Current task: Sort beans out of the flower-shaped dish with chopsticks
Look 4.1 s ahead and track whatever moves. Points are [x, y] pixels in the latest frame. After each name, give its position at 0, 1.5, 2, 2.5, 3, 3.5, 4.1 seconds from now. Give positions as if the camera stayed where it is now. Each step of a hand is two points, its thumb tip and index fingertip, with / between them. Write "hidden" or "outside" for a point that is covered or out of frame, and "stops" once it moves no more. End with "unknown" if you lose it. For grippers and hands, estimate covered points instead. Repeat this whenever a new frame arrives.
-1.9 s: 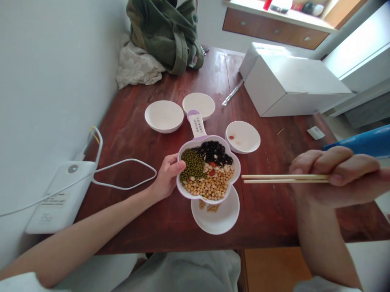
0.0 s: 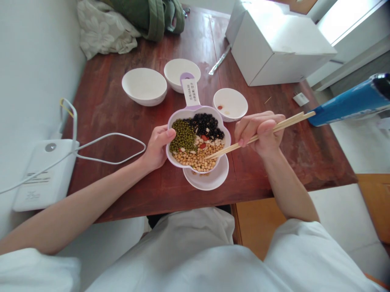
pair of wooden chopsticks: [260, 135] [265, 136] [283, 130] [288, 121] [278, 133] [275, 141] [281, 152]
right hand: [265, 125]/[239, 149] [259, 119]/[249, 148] [304, 103]/[271, 142] [275, 112]/[252, 139] [260, 123]/[243, 149] [262, 129]/[243, 153] [273, 139]/[251, 159]

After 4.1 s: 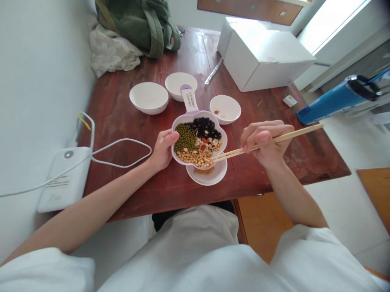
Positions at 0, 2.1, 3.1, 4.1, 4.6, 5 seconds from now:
pair of wooden chopsticks: [266, 144] [228, 210] [231, 210] [239, 166] [237, 165] [247, 166]
right hand: [258, 133]/[244, 153] [215, 208]/[209, 207] [219, 205]/[214, 203] [219, 164]/[213, 167] [210, 168]/[215, 168] [218, 184]/[222, 170]

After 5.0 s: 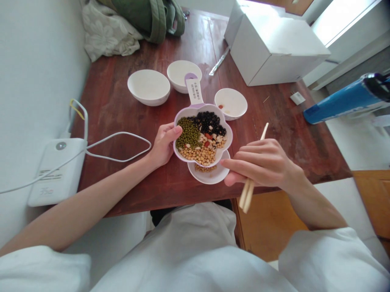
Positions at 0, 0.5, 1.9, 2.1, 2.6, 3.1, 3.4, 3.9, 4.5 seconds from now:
pair of wooden chopsticks: [255, 167] [286, 120] [258, 122] [262, 120] [267, 121] [286, 116] [262, 127] [258, 133] [257, 134]
right hand: [222, 184]/[227, 169] outside/[304, 129] [236, 134]/[220, 140] [251, 128]/[229, 139] [252, 132]/[234, 144] [292, 114]/[254, 133] [289, 115]/[251, 132] [267, 131]/[244, 142] [267, 129]/[242, 141]

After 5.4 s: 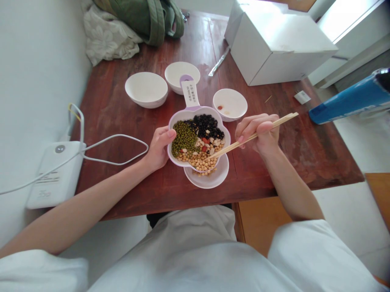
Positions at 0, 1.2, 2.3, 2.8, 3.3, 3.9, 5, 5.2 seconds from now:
right hand: [264, 126]/[241, 144] [272, 126]/[243, 144] [263, 132]/[241, 150] [259, 127]/[238, 147] [262, 125]/[237, 145] [264, 124]/[240, 146] [274, 119]/[243, 144] [275, 119]/[244, 145]

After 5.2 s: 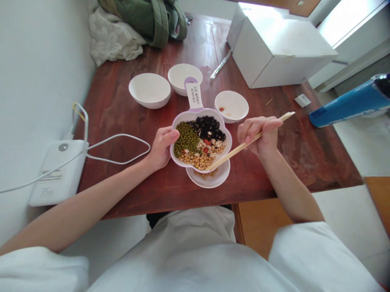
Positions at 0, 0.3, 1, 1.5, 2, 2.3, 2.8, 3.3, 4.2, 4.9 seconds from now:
pair of wooden chopsticks: [250, 141] [249, 141] [247, 146] [251, 139] [254, 138] [255, 139] [254, 138] [250, 141] [253, 138] [253, 132]
right hand: [276, 121]/[246, 146] [275, 122]/[246, 146] [262, 132]/[239, 152] [279, 117]/[248, 141] [275, 121]/[244, 142] [266, 130]/[241, 148] [268, 124]/[241, 146] [270, 124]/[242, 147] [284, 116]/[247, 142] [269, 111]/[242, 140]

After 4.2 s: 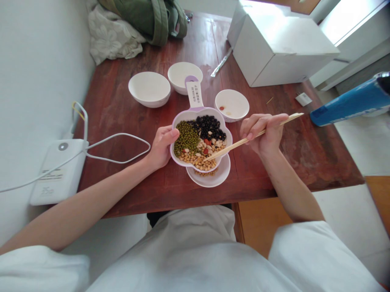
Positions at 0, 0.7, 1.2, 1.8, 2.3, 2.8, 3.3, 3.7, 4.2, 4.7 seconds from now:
pair of wooden chopsticks: [254, 137] [254, 131] [248, 123] [253, 119] [255, 115] [252, 126] [259, 116] [272, 123] [258, 129] [253, 132]
right hand: [286, 115]/[248, 141] [270, 109]/[242, 139] [242, 120]/[233, 135] [245, 120]/[235, 139] [244, 126]/[239, 143] [256, 120]/[242, 140] [254, 119]/[243, 137] [253, 140]/[245, 149] [258, 120]/[244, 147] [263, 116]/[241, 145]

